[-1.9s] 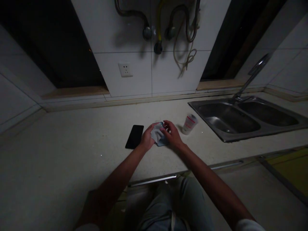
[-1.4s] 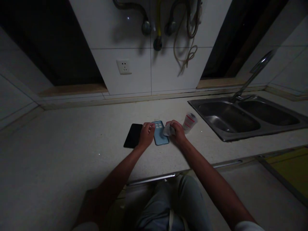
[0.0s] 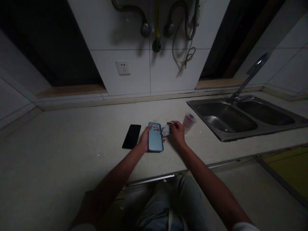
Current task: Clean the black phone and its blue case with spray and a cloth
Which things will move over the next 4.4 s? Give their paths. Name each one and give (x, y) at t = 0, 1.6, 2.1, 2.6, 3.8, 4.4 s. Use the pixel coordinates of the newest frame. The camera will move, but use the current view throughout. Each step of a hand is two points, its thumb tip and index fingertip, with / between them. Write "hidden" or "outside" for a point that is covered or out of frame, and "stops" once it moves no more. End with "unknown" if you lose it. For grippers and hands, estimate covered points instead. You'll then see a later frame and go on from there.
light blue phone case: (155, 137) (155, 133) (156, 139) (157, 144) (155, 140) (155, 131)
small grey cleaning cloth: (167, 130) (154, 136) (160, 134) hidden (158, 131) hidden
right hand: (169, 123)/(169, 123) (151, 145)/(147, 146) (161, 142)/(159, 143) (154, 128)/(150, 128) (160, 132)/(158, 132) (149, 143)/(147, 144)

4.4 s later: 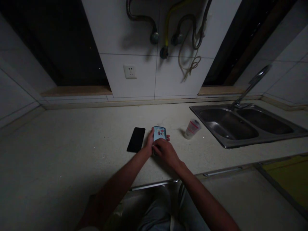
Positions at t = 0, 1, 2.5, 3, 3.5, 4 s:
light blue phone case: (160, 135) hidden (165, 161) (163, 144) (165, 153) (166, 154)
small grey cleaning cloth: hidden (176, 151) (157, 138) (161, 150) (169, 147) (163, 134)
right hand: (155, 146)/(153, 147) (173, 135)/(174, 138) (155, 144)/(153, 144) (160, 161)/(156, 161) (173, 157)/(169, 156) (166, 137)/(163, 135)

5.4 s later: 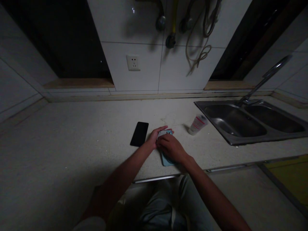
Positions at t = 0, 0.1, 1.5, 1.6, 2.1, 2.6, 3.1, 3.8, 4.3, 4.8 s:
light blue phone case: (167, 156) (166, 139) (167, 144) (166, 142) (167, 146) (165, 137) (166, 144) (164, 149) (166, 140) (170, 138)
small grey cleaning cloth: (162, 133) (161, 137) (166, 156) (167, 147) (169, 128) (161, 138) (168, 158) (163, 133) (169, 148) (174, 147)
left hand: (166, 128)/(169, 128) (165, 128)/(168, 127) (164, 128)/(166, 126) (164, 128)/(166, 126) (164, 127)/(166, 126) (164, 126)/(166, 126) (164, 127)/(166, 126) (164, 127)/(166, 125) (162, 126)/(163, 122) (163, 125)/(167, 123)
right hand: (159, 144)/(157, 145) (158, 149)/(157, 149) (165, 163)/(163, 164) (164, 158)/(162, 158) (168, 131)/(166, 132) (157, 148)/(155, 148) (169, 164)/(165, 163) (160, 142)/(158, 143) (161, 153)/(168, 142) (170, 150)/(173, 141)

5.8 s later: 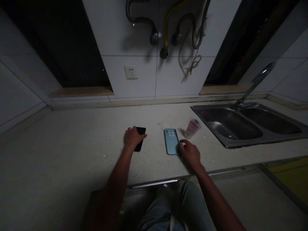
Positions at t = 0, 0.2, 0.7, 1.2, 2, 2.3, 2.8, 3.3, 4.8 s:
smartphone with black screen and white back: (139, 139) (138, 140) (150, 138) (156, 140) (156, 135) (156, 139) stops
small grey cleaning cloth: (180, 148) (181, 149) (183, 150) (172, 127) (154, 144) (162, 140) (152, 131) (160, 142) (164, 132)
left hand: (147, 134)/(138, 129) (146, 136)/(138, 131) (153, 129)/(154, 130) (150, 124)/(161, 129) (147, 126)/(160, 128) (149, 126)/(161, 129) stops
right hand: (180, 143)/(180, 142) (180, 144)/(179, 143) (183, 142)/(181, 142) (176, 126)/(176, 121) (161, 158)/(150, 152) (168, 151)/(159, 143) (153, 145)/(146, 137) (168, 155)/(159, 146) (166, 128)/(163, 123)

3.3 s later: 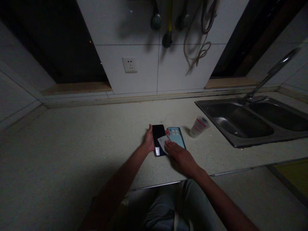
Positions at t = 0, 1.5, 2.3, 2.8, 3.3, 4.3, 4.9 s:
smartphone with black screen and white back: (159, 139) (161, 141) (160, 141) (155, 137) (156, 134) (160, 131) (161, 136)
small grey cleaning cloth: (164, 142) (168, 133) (161, 127) (162, 133) (155, 142) hidden (167, 126)
left hand: (151, 125)/(165, 128) (153, 124)/(165, 127) (151, 125)/(163, 126) (147, 125)/(160, 125) (147, 125)/(160, 124) (156, 128)/(160, 123) (159, 130)/(163, 126)
right hand: (173, 156)/(163, 147) (171, 128)/(167, 122) (162, 129)/(157, 124) (163, 144)/(156, 138) (157, 156)/(146, 150) (159, 135)/(156, 125) (166, 128)/(163, 127)

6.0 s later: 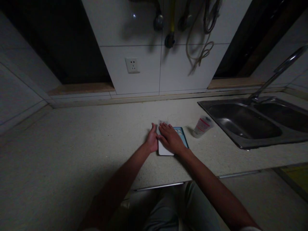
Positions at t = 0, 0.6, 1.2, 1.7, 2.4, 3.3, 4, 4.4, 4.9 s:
smartphone with black screen and white back: (163, 146) (162, 134) (163, 144) (162, 135) (162, 134) (163, 140) (159, 130) (161, 134) (161, 134)
small grey cleaning cloth: (163, 125) (160, 144) (162, 123) (162, 144) (158, 143) (162, 131) (154, 138) (163, 145) (167, 143)
left hand: (154, 123)/(168, 125) (153, 125)/(167, 125) (156, 124)/(166, 123) (153, 125)/(166, 124) (153, 125)/(164, 124) (156, 125)/(166, 124) (148, 122)/(164, 123) (150, 123)/(163, 122) (154, 123)/(165, 126)
right hand: (158, 136)/(156, 127) (161, 155)/(155, 149) (157, 135)/(156, 124) (165, 158)/(157, 153) (158, 152)/(153, 151) (164, 133)/(161, 126) (157, 143)/(149, 140) (168, 153)/(159, 149) (170, 149)/(165, 139)

